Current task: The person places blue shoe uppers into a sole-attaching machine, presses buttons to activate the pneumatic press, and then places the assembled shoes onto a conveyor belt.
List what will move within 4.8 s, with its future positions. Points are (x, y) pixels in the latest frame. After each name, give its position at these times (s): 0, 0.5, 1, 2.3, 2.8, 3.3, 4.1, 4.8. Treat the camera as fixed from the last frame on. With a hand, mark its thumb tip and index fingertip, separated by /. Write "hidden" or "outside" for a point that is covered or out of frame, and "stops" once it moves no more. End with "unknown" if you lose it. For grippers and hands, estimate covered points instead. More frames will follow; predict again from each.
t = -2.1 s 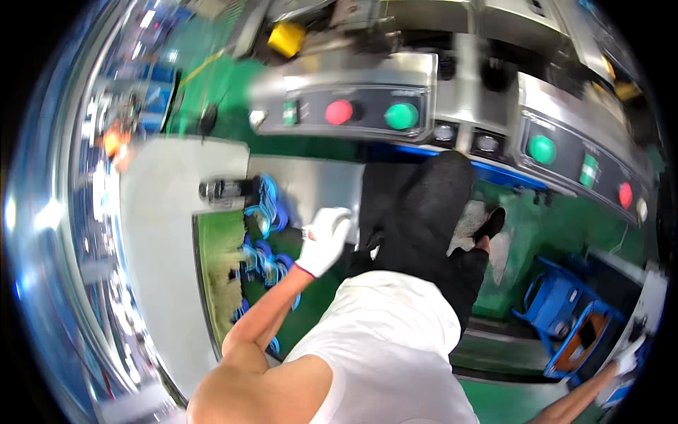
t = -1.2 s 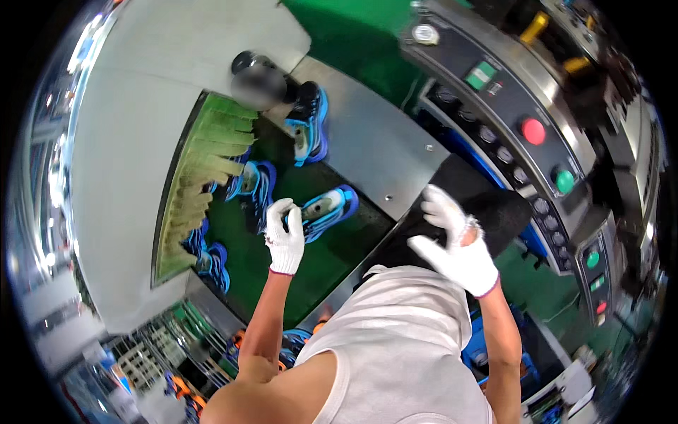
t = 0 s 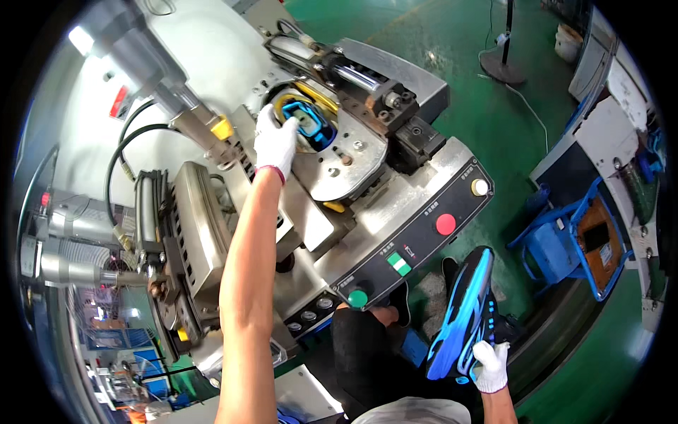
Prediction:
blue and black sneaker: (465, 314) (472, 291) (283, 108) (262, 103) stops
blue and black sneaker: (308, 123) (277, 107) (314, 381) outside hidden hidden hidden hidden
blue and black sneaker: (274, 417) (274, 417) (274, 417) (274, 417) (274, 417) (274, 417) (288, 414) (536, 406)
left hand: (296, 119)/(277, 105) (234, 100)/(230, 87) (343, 384)/(350, 377) (425, 384)/(432, 379) (494, 404)/(515, 394) (298, 417)/(296, 412) (272, 409)/(278, 409) (423, 412)/(444, 380)
right hand: (474, 348)/(472, 340) (479, 323)/(493, 286) (293, 99)/(315, 84) (414, 412)/(460, 375) unknown

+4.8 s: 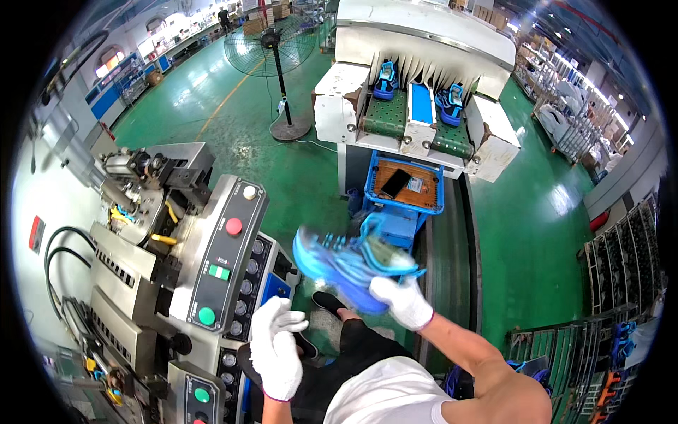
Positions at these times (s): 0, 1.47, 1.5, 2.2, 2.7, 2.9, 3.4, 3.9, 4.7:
blue and black sneaker: (353, 265) hidden hidden hidden (316, 139) stops
blue and black sneaker: outside outside outside outside outside (223, 414) (252, 372) (165, 386) (129, 362)
blue and black sneaker: (120, 375) (120, 375) (120, 375) (120, 375) (120, 375) (120, 375) (132, 377) outside outside
left hand: (282, 329)/(278, 302) outside outside outside outside (163, 413)/(146, 408) (121, 368)/(112, 378) outside outside
right hand: (370, 282)/(370, 254) (266, 325)/(256, 303) (263, 326)/(251, 305) (247, 342)/(227, 334) outside (260, 410)/(238, 391) (291, 380)/(277, 354) (194, 386)/(184, 373) (125, 365)/(124, 354)

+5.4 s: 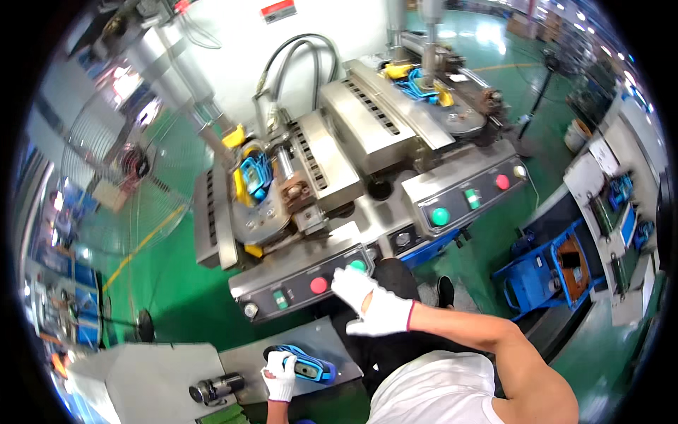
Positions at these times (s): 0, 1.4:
left hand: (295, 360)/(291, 357) (370, 340)/(364, 334)

